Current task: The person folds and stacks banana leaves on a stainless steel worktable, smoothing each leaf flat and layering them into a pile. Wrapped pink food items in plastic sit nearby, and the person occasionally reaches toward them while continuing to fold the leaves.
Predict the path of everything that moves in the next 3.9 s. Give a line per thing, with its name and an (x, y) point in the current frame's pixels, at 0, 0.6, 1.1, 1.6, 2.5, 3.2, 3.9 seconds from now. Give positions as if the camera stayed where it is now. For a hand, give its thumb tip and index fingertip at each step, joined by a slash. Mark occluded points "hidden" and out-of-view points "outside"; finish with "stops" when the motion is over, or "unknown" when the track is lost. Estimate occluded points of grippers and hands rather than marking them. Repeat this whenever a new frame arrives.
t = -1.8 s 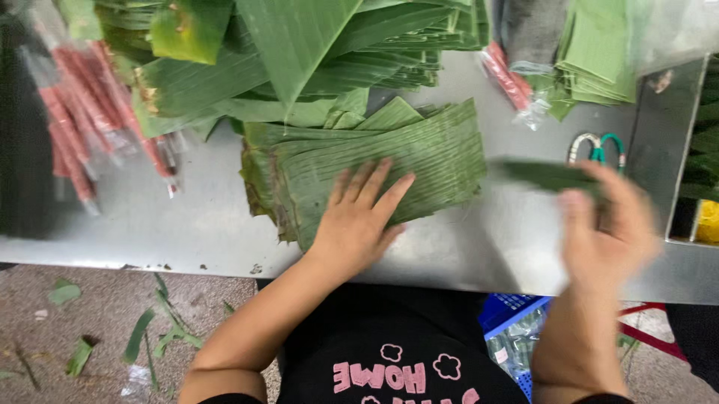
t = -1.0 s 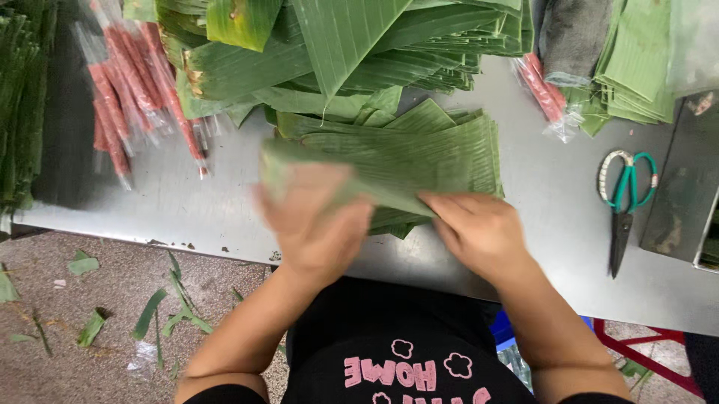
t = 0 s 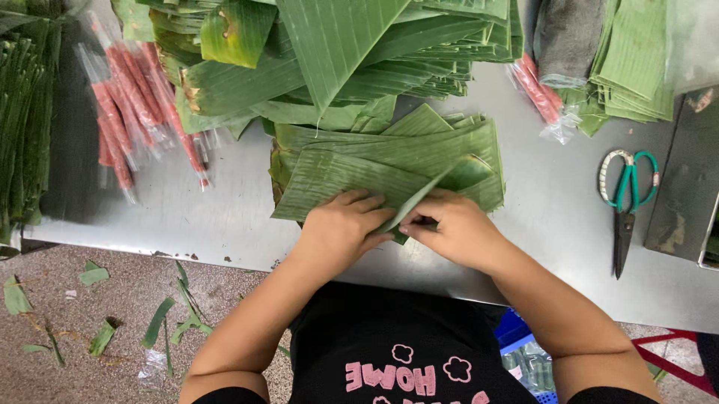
banana leaf sheet: (371, 185) (390, 201) (386, 196) (396, 190) (390, 195) (384, 183) (419, 168)
plastic-wrapped pink stick: (534, 93) (532, 113) (448, 167) hidden hidden hidden hidden
left hand: (384, 238)/(389, 209) (363, 230)/(375, 211) (382, 237)/(392, 217) (378, 212)/(383, 192) (350, 210)/(354, 199) (337, 193)/(338, 182) (392, 203)/(384, 160)
right hand: (406, 228)/(407, 220) (531, 138)/(541, 128) (459, 194)/(464, 179) (406, 229)/(395, 210) (421, 187)/(422, 166) (428, 177)/(422, 161) (449, 175)/(465, 124)

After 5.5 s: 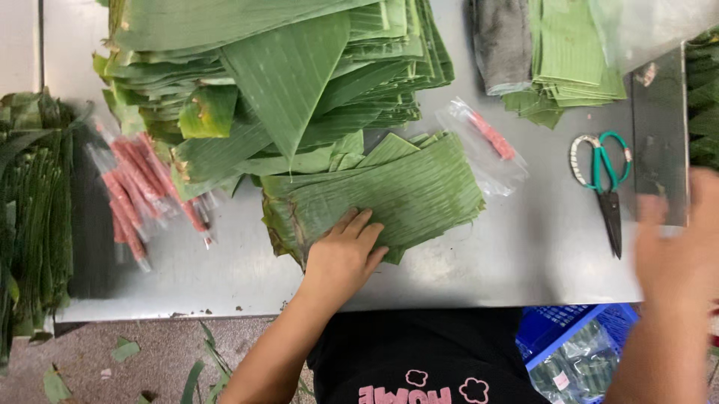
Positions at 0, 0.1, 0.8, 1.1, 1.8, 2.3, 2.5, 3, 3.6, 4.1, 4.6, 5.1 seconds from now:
banana leaf sheet: (380, 202) (376, 204) (181, 245) (361, 231) (351, 231) (366, 227) (365, 230) (380, 215) (369, 201) (376, 213) (369, 201) (397, 204)
plastic-wrapped pink stick: (491, 135) (491, 135) (491, 135) (491, 135) (491, 134) (374, 243) (394, 238) hidden hidden hidden hidden hidden
left hand: (382, 251)/(376, 226) (373, 248)/(373, 232) (255, 247)/(246, 232) (353, 263)/(367, 231) (351, 264)/(355, 247) (373, 269)/(379, 249) (372, 257)/(378, 241) (364, 252)/(374, 227) (336, 217)/(329, 206) (343, 246)/(338, 238) (330, 222)/(327, 216) (362, 237)/(338, 195)
right hand: (635, 197)/(673, 180) (486, 231)/(494, 200) (397, 251)/(391, 216) (418, 247)/(402, 222) (475, 130)/(489, 120) (384, 242)/(376, 231) (400, 259)/(385, 218) (406, 231)/(394, 216) (402, 187)/(398, 180) (400, 209)/(396, 179) (413, 195)/(394, 175) (440, 184)/(429, 150)

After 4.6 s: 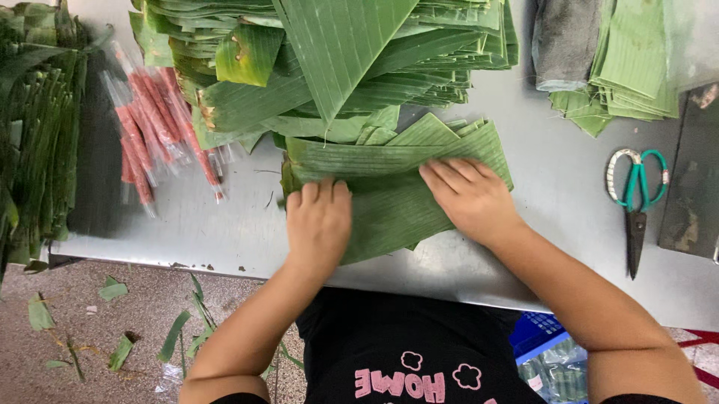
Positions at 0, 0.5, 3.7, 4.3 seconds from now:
banana leaf sheet: (385, 183) (415, 190) hidden hidden
stack of light green cut leaves: (635, 62) (635, 62) (639, 66) (679, 101)
left hand: (342, 197)/(339, 191) (375, 218)/(358, 172) (372, 253)/(374, 217) (364, 241)/(357, 199)
right hand: (432, 184)/(417, 160) (462, 178)/(457, 140) (556, 49)/outside (582, 173)/(619, 137)

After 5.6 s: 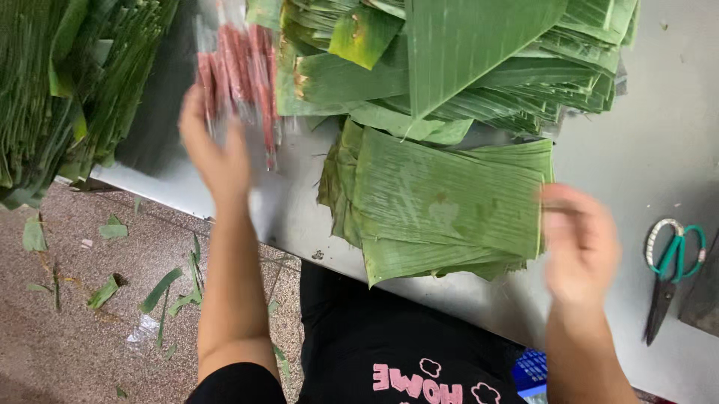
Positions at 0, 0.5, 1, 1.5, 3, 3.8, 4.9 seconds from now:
banana leaf sheet: (447, 196) (447, 196) (447, 196) hidden (423, 207) (411, 212) (423, 226)
bunch of plastic-wrapped pink sticks: (236, 79) (247, 69) (259, 129) (570, 191) (656, 189) stops
left hand: (237, 91)/(188, 50) (261, 4)/outside (265, 127)/(231, 88) (507, 313)/(540, 235) (367, 237)/(342, 150) (384, 240)/(408, 218) (397, 253)/(413, 236)
right hand: (533, 209)/(537, 189) (215, 71)/(240, 23) (247, 120)/(260, 87) (605, 240)/(552, 169) (479, 258)/(490, 252) (586, 190)/(604, 182) (444, 258)/(431, 232)

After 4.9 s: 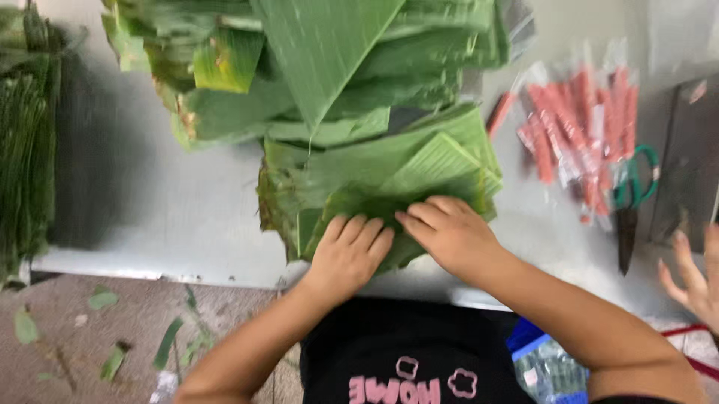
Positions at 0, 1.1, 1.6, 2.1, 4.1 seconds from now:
banana leaf sheet: (393, 211) (394, 192) (387, 200) (388, 185) hidden
left hand: (375, 245)/(384, 225) (347, 222)/(350, 208) (341, 229)/(341, 216) (345, 201)/(343, 189) (398, 257)/(413, 232)
right hand: (420, 237)/(400, 215) (444, 194)/(435, 174) (433, 199)/(430, 182) (441, 187)/(433, 155) unknown

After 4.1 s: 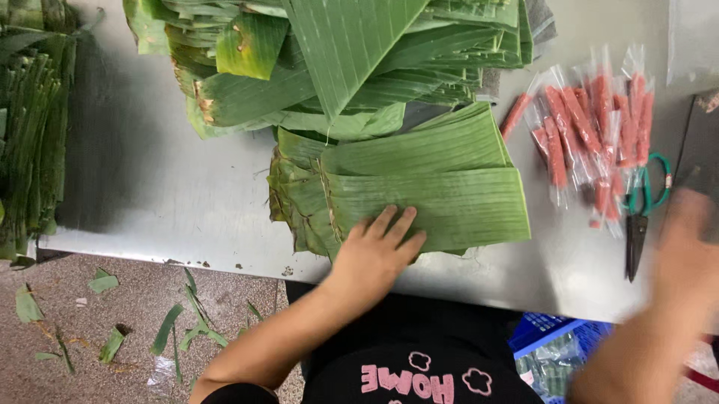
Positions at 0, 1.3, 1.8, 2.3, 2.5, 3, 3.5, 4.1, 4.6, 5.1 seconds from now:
banana leaf sheet: (427, 210) (431, 184) (429, 215) (417, 191) (417, 191) (400, 202) (392, 196) (387, 190) (409, 190) (420, 200)
pointed banana leaf piece: (346, 45) (363, 180) (384, 172) (383, 205) (384, 205) hidden hidden hidden hidden hidden
left hand: (401, 256)/(418, 231) (392, 236)/(387, 196) (385, 223)/(390, 204) (375, 219)/(369, 197) (372, 247)/(383, 230) (348, 231)/(355, 211) (356, 217)/(346, 208) (340, 203)/(340, 194) (369, 221)/(345, 165) (395, 220)/(388, 178)

